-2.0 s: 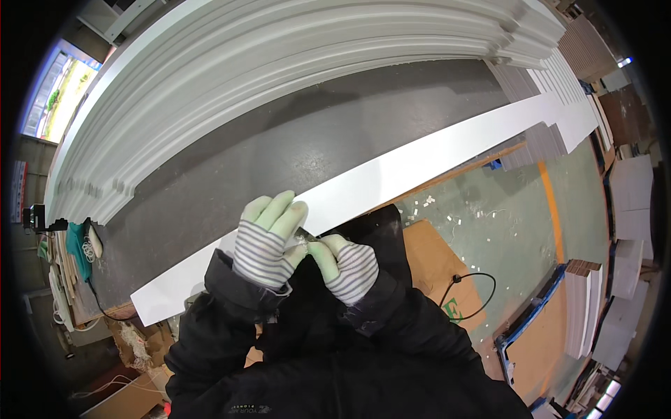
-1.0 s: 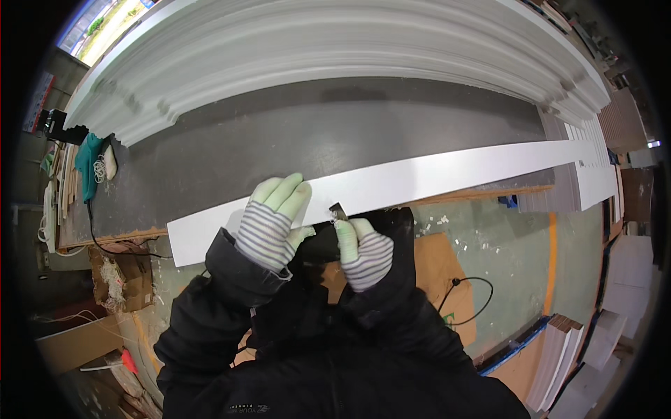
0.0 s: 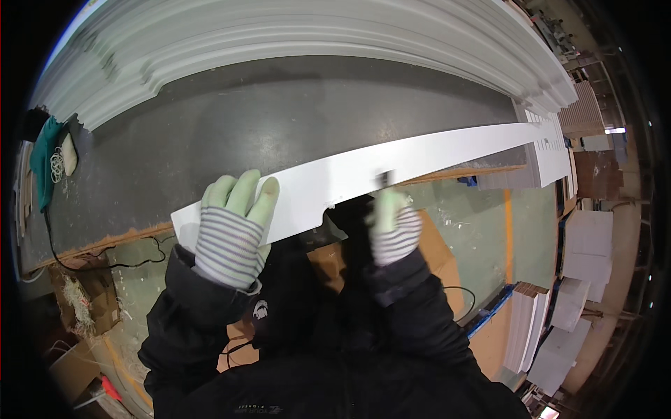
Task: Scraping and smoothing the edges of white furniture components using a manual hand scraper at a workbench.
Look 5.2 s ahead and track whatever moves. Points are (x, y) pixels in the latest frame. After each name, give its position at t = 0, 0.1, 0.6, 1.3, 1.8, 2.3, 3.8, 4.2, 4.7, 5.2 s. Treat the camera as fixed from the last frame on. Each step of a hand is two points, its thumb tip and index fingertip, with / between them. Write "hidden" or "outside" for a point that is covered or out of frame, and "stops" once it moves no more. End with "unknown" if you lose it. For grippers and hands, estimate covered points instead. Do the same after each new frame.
small metal hand scraper: (385, 180) (330, 204) (330, 211) (319, 240) (370, 175) (373, 190) (372, 199) (379, 188) (482, 171) (336, 187)
long white notched board: (430, 153) (419, 156) (423, 154) (438, 151) (455, 145) (448, 145) (443, 144) (442, 143) (451, 142) (380, 137)
left hand: (255, 229)/(274, 181) (255, 229)/(273, 180) (260, 226)/(281, 175) (279, 218)/(301, 166) (272, 235)/(282, 174) (252, 209)/(272, 180) (246, 212)/(264, 178) (243, 211)/(258, 177) (233, 213)/(245, 183) (264, 232)/(252, 161)
right hand: (384, 194)/(376, 208) (330, 214)/(331, 231) (340, 212)/(343, 226) (337, 242)/(350, 241) (380, 181)/(375, 194) (372, 204)/(358, 213) (372, 212)/(371, 210) (388, 199)/(385, 201) (476, 179)/(471, 185) (343, 213)/(353, 213)

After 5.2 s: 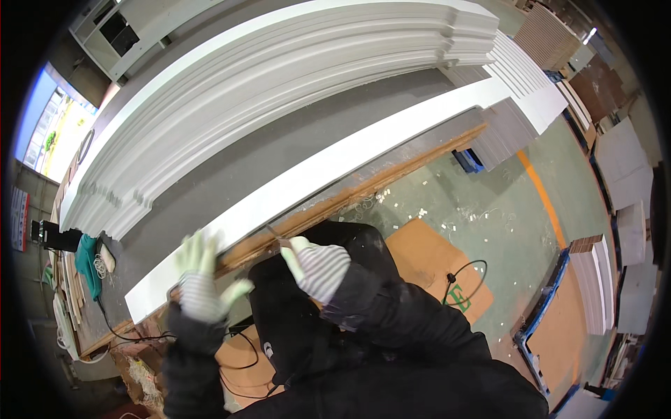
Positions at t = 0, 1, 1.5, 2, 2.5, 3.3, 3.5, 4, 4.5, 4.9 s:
small metal hand scraper: (276, 235) (387, 162) (478, 122) (485, 183) (415, 297) (348, 162) (391, 164) (447, 144) (481, 131) (458, 142)
long white notched board: (309, 176) (329, 178) (335, 176) (376, 138) (47, 307) (298, 190) (324, 174) (347, 170) (345, 170) (341, 175)
left hand: (244, 285)/(212, 237) (243, 271)/(221, 234) (242, 279)/(212, 236) (234, 281)/(218, 249) unknown
right hand: (288, 253)/(300, 251) (392, 175)/(402, 185) (476, 128)/(480, 139) (479, 193)/(470, 198) (380, 306)/(376, 290) (359, 173)/(355, 156) (376, 176)/(380, 166) (451, 149)/(451, 164) (479, 136)/(481, 148) (458, 141)/(449, 164)

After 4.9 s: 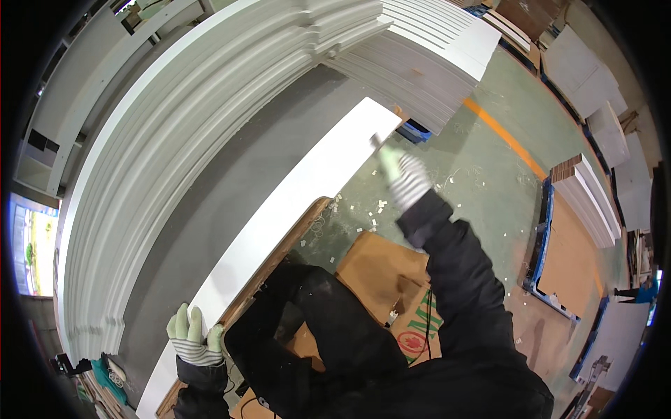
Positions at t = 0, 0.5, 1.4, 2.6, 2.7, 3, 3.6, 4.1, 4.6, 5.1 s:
small metal hand scraper: (376, 142) (317, 231) (346, 182) (310, 206) (295, 220) (326, 207) (277, 253) (237, 310) (248, 297) (241, 303)
long white notched board: (262, 233) (257, 241) (260, 237) (261, 240) (259, 241) (265, 238) (254, 260) (248, 266) (251, 258) (241, 261)
left hand: (217, 330)/(194, 310) (221, 326)/(198, 307) (227, 321)/(203, 297) (235, 312)/(208, 291) (237, 309)/(210, 288) (222, 335)/(184, 310) (228, 340)/(195, 314) (232, 336)/(200, 309) (240, 343)/(198, 311) (236, 366)/(191, 329)
right hand: (375, 142)/(376, 171) (323, 238)/(336, 228) (336, 208)/(334, 198) (322, 225)/(317, 214) (314, 238)/(305, 225) (325, 225)/(324, 232) (283, 259)/(290, 265) (248, 304)/(254, 299) (250, 302)/(262, 301) (248, 307)/(260, 309)

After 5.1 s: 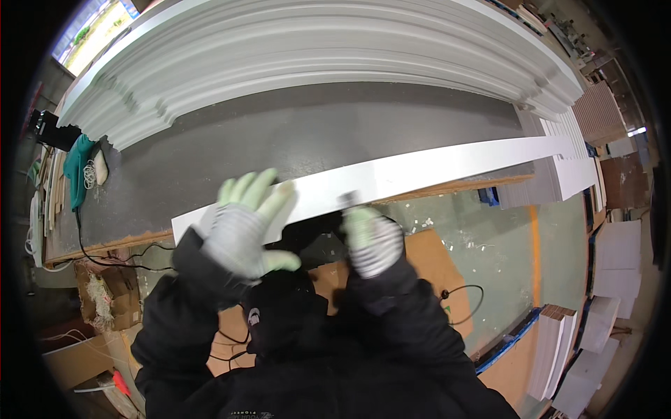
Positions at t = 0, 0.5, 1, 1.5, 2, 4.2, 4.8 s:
small metal hand scraper: (349, 201) (294, 226) (308, 209) (442, 171) (305, 214) (288, 222) (233, 249)
long white notched board: (414, 170) (402, 169) (409, 166) (425, 160) (410, 165) (415, 160) (422, 158)
left hand: (285, 256)/(283, 183) (254, 241)/(256, 194) (256, 239)/(261, 189) (248, 234)/(256, 187) (259, 236)/(260, 188) (228, 228)/(240, 191) (230, 224)/(243, 190)
right hand: (362, 209)/(357, 219) (306, 225)/(315, 240) (306, 220)/(311, 237) (437, 180)/(418, 201) (308, 227)/(313, 237) (277, 238)/(281, 247) (233, 260)/(244, 260)

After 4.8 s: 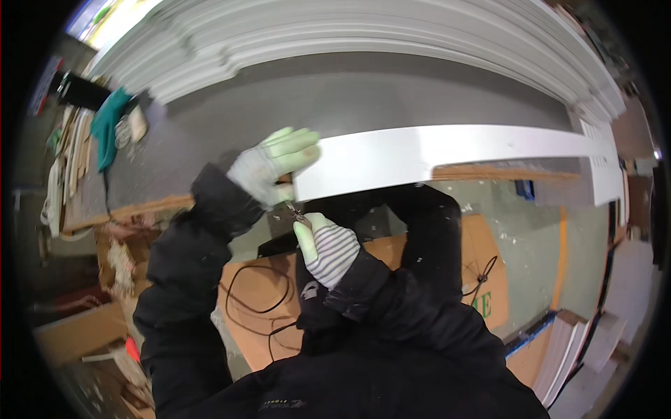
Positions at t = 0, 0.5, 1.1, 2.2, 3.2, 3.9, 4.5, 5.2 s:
small metal hand scraper: (297, 215) (416, 190) (510, 159) (514, 154) (548, 207) (513, 233) (515, 228) (573, 172)
long white notched board: (488, 141) (485, 139) (437, 144) (403, 131) (402, 110) (414, 74) stops
long white notched board: hidden outside outside outside outside outside (450, 129) (481, 140)
left hand: (296, 188)/(316, 152) (314, 225)/(326, 153) (208, 210)/(205, 183) (241, 202)/(225, 152) (353, 135)/(351, 95) outside (331, 176)/(334, 139) (379, 170)/(399, 130)
right hand: (297, 227)/(306, 227) (415, 201)/(418, 200) (509, 170)/(503, 182) (511, 168)/(509, 182) (543, 212)/(532, 220) (510, 243)/(496, 244) (509, 240)/(505, 231) (572, 177)/(563, 185)

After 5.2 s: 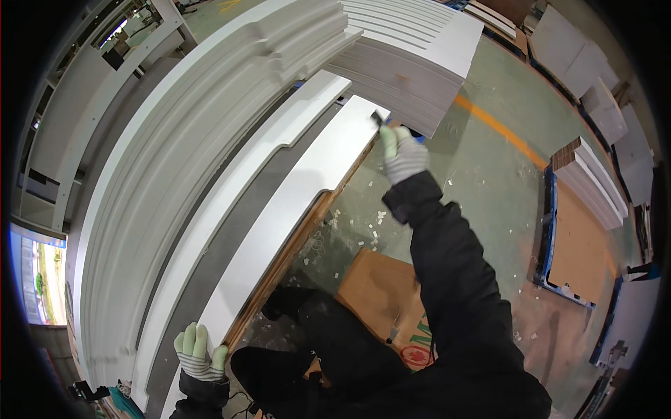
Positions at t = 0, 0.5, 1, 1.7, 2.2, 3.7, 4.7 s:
small metal hand scraper: (379, 119) (408, 95) (310, 237) (320, 193) (353, 197) (299, 226) (274, 257)
long white notched board: (257, 247) (257, 242) (257, 244) (252, 262) (253, 263) (243, 274) (240, 289)
left hand: (222, 351)/(199, 329) (223, 352)/(198, 330) (223, 349)/(200, 326) (227, 349)/(203, 327) (229, 349)/(202, 327) (239, 343)/(205, 314) (229, 357)/(201, 339)
right hand: (379, 130)/(388, 140) (404, 104)/(409, 119) (326, 215)/(339, 217) (322, 213)/(330, 199) (338, 208)/(347, 191) (306, 247)/(305, 245) (278, 269)/(288, 266)

